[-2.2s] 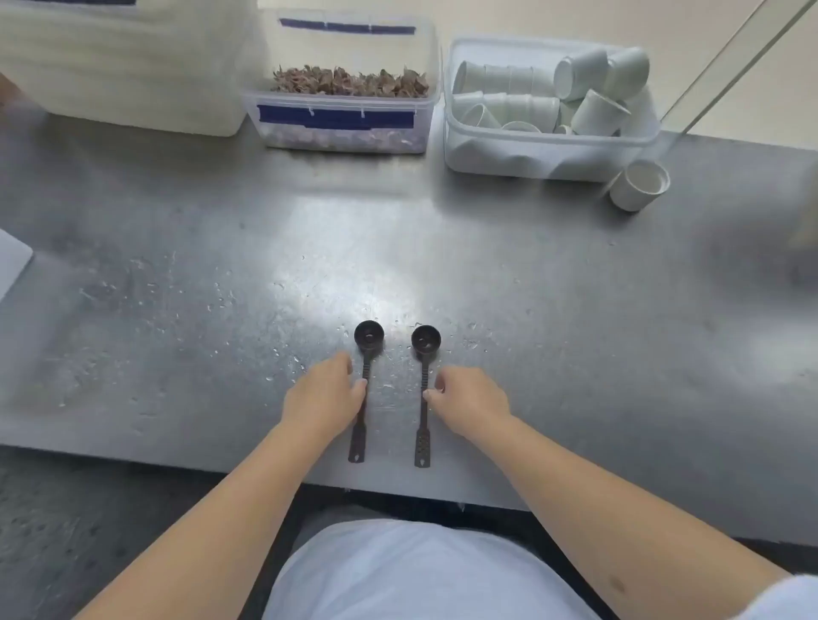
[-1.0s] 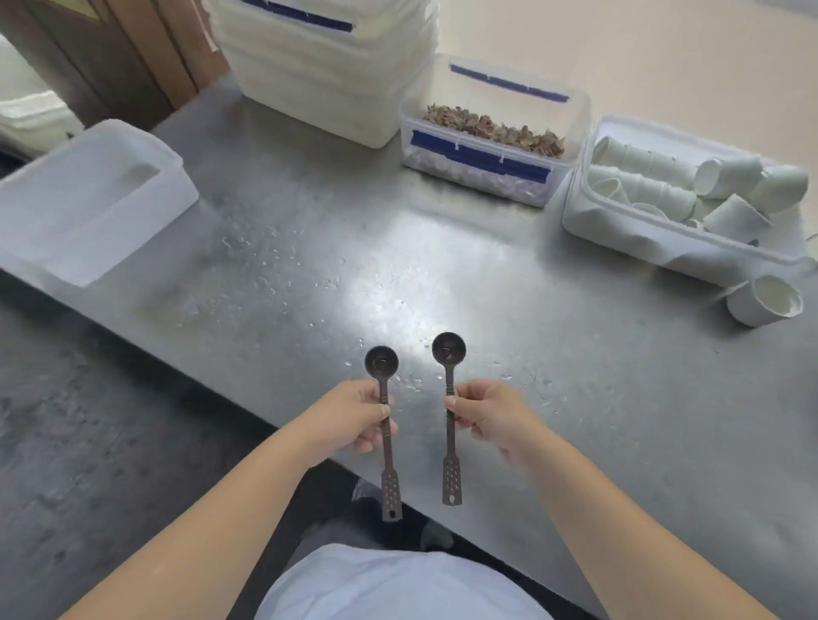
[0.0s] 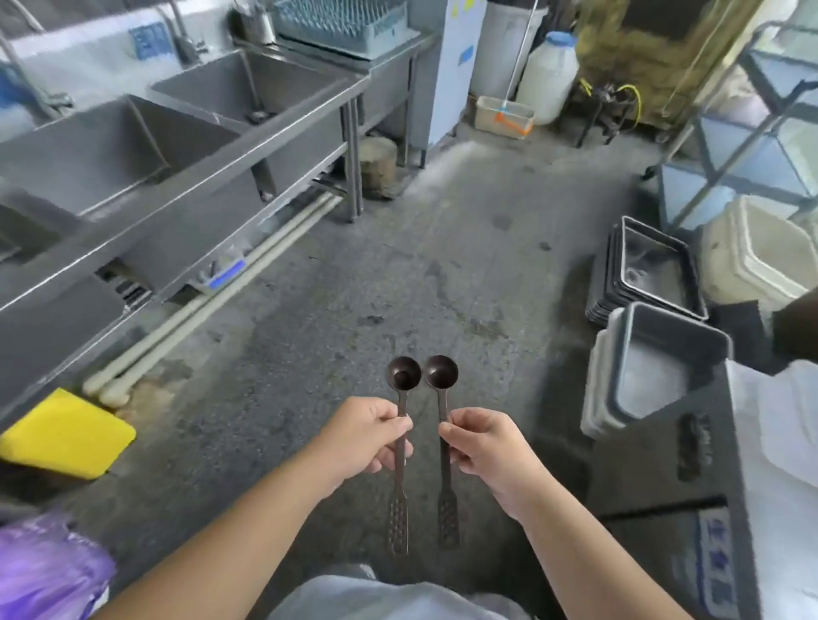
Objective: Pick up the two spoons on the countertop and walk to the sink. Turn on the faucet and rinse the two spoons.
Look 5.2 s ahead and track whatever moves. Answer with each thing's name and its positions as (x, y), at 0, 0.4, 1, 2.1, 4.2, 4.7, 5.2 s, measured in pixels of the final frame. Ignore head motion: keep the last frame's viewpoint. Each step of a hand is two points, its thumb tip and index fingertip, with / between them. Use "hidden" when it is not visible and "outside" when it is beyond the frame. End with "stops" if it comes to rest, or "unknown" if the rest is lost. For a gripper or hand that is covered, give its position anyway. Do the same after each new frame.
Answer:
dark brown measuring spoon: (400, 454) (327, 333) (243, 218) (130, 163) (113, 158) stops
dark brown measuring spoon: (445, 450) (361, 321) (266, 202) (157, 159) (143, 157) stops
metal faucet lever handle: hidden (65, 97) (65, 97) (65, 97) (63, 90) (58, 82) (52, 73)
left hand: (409, 420)/(407, 432) (325, 305)/(329, 315) (230, 197)/(237, 197) (122, 154)/(123, 153) unknown
right hand: (438, 430)/(438, 443) (351, 307)/(353, 312) (252, 189)/(254, 192) (151, 150)/(146, 149) (63, 91)/(63, 92) unknown

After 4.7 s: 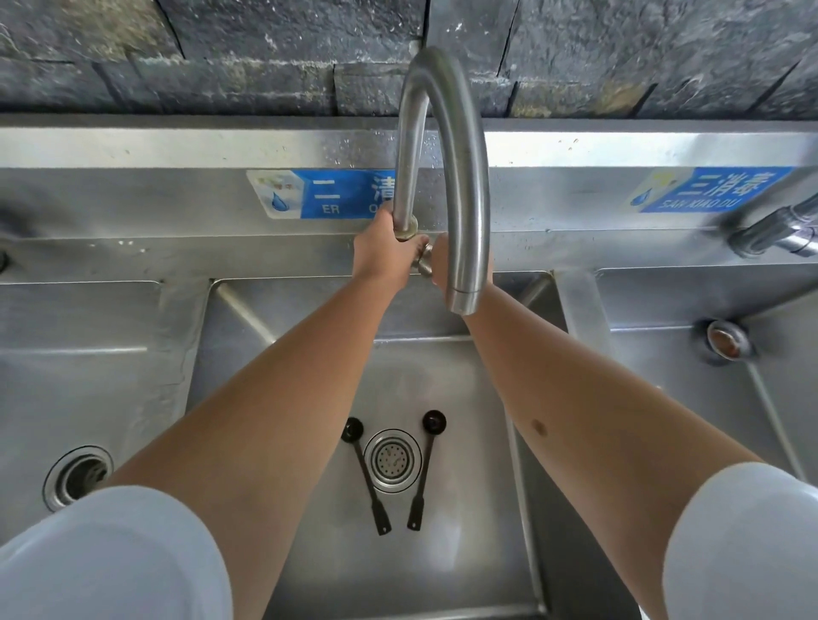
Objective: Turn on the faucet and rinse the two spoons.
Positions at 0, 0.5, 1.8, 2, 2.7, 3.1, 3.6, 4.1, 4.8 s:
dark brown measuring spoon: (424, 469) (424, 469) (425, 512) (432, 538) (436, 579) (456, 565) (452, 488) (438, 399) (472, 528)

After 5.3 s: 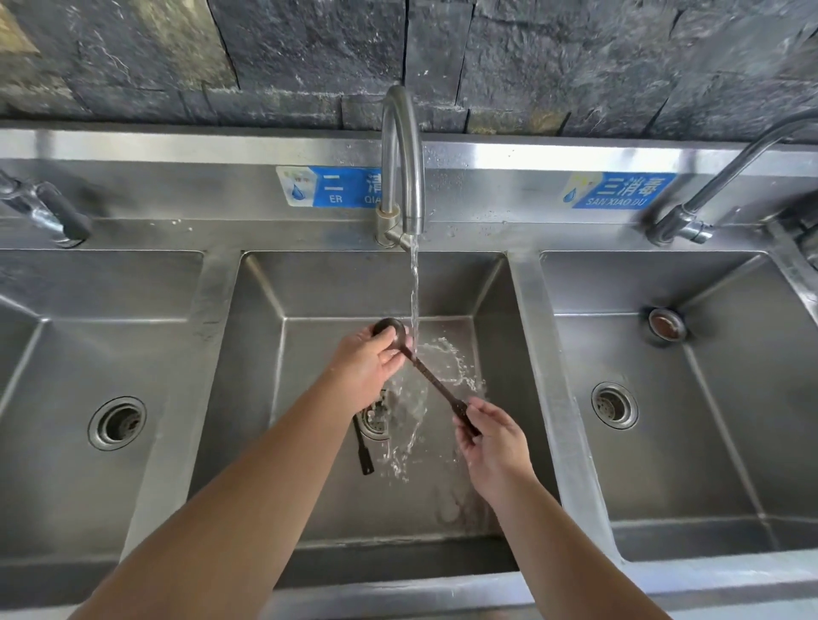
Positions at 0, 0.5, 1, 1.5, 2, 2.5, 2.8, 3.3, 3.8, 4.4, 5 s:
dark brown measuring spoon: (429, 377) (360, 314) (432, 364) (461, 401) (464, 437) (557, 441) (648, 440) (607, 461) (604, 468) (609, 452) (609, 452)
left hand: (397, 333)/(402, 328) (309, 282)/(312, 273) (389, 320)/(384, 304) (443, 383)/(449, 386) (472, 426)/(474, 423) (556, 425)/(570, 420) (649, 429)/(652, 420) (618, 454)/(617, 456) (611, 457)/(602, 452) (583, 357)/(558, 331) (356, 401)/(351, 418)
right hand: (463, 414)/(465, 407) (416, 342)/(413, 335) (481, 403)/(478, 400) (491, 441)/(483, 432) (471, 446)/(467, 434) (552, 447)/(546, 446) (647, 452)/(643, 445) (621, 459)/(618, 452) (622, 470)/(622, 468) (580, 361)/(581, 328) (367, 415)/(365, 411)

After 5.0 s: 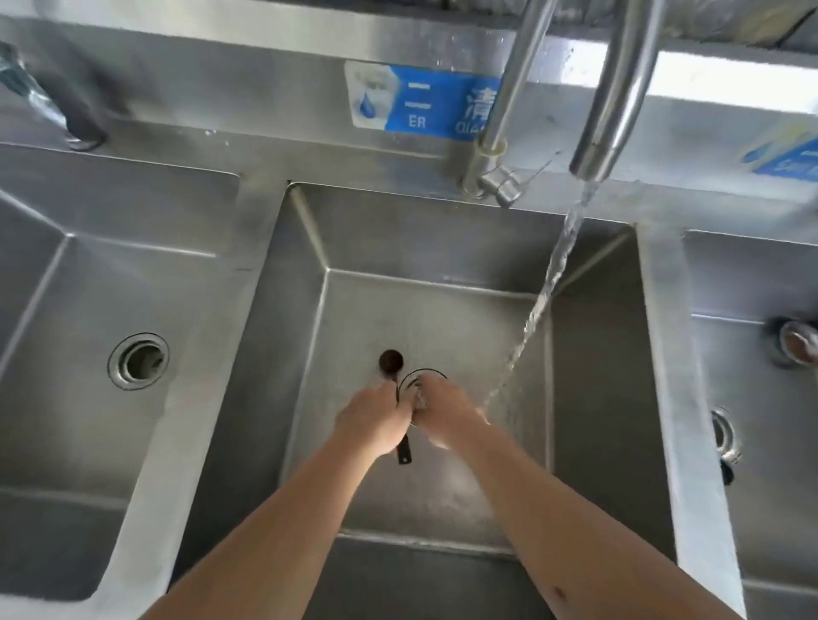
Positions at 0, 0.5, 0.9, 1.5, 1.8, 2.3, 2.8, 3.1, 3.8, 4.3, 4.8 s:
dark brown measuring spoon: (397, 407) (396, 412) (448, 444) (507, 467) (518, 483) (508, 396) (512, 315) (518, 276) (539, 476) (548, 486) (523, 406)
left hand: (408, 389)/(397, 406) (390, 392)/(394, 407) (428, 380)/(440, 380) (486, 394)/(485, 401) (490, 404)/(500, 396) (500, 357)/(528, 367) (513, 298)/(539, 283) (516, 254)/(539, 247) (516, 418)/(532, 430) (528, 388)/(527, 390) (491, 346)/(514, 338)
right hand: (418, 407)/(415, 400) (394, 410)/(397, 413) (444, 441)/(437, 437) (501, 462)/(499, 467) (513, 481)/(506, 485) (500, 394)/(489, 390) (505, 309)/(490, 310) (506, 268)/(500, 270) (545, 484)/(528, 488) (559, 511)/(540, 494) (532, 428)/(510, 413)

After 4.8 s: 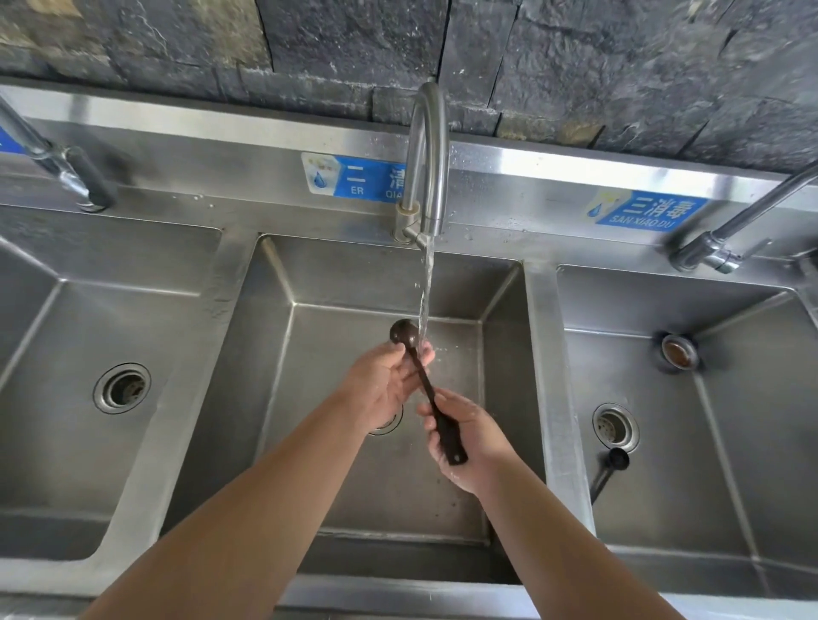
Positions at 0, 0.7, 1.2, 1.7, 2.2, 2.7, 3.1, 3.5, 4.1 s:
dark brown measuring spoon: (428, 390) (411, 280) (422, 350) (440, 451) (474, 445) (598, 450) (630, 456) (579, 457) (587, 443)
left hand: (404, 347)/(422, 342) (407, 274)/(421, 265) (419, 339)/(430, 334) (437, 436)/(445, 434) (470, 450)/(482, 442) (595, 439)/(603, 429) (628, 441)/(631, 437) (581, 450)/(575, 444) (601, 438)/(580, 428)
right hand: (429, 401)/(416, 392) (411, 290)/(395, 289) (426, 356)/(413, 350) (433, 468)/(429, 454) (467, 463)/(470, 451) (596, 457)/(591, 455) (632, 457)/(634, 460) (582, 462)/(579, 466) (613, 450)/(610, 461)

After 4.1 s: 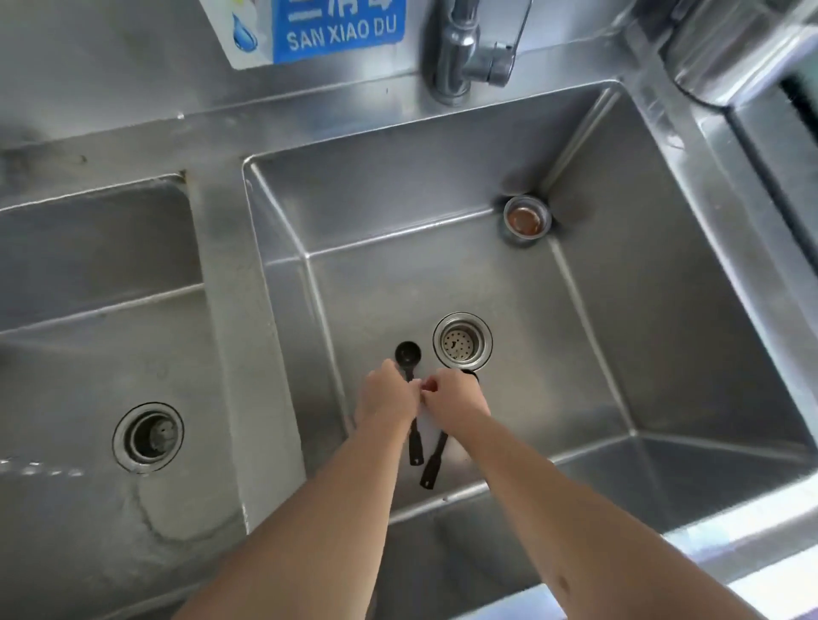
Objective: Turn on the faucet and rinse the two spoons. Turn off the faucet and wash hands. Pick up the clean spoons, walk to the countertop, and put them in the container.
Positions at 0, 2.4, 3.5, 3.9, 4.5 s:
left hand: (417, 380)/(397, 373) outside outside outside (426, 476)/(403, 393)
right hand: (429, 393)/(426, 409) outside outside outside/(151, 489) (427, 482)/(469, 404)

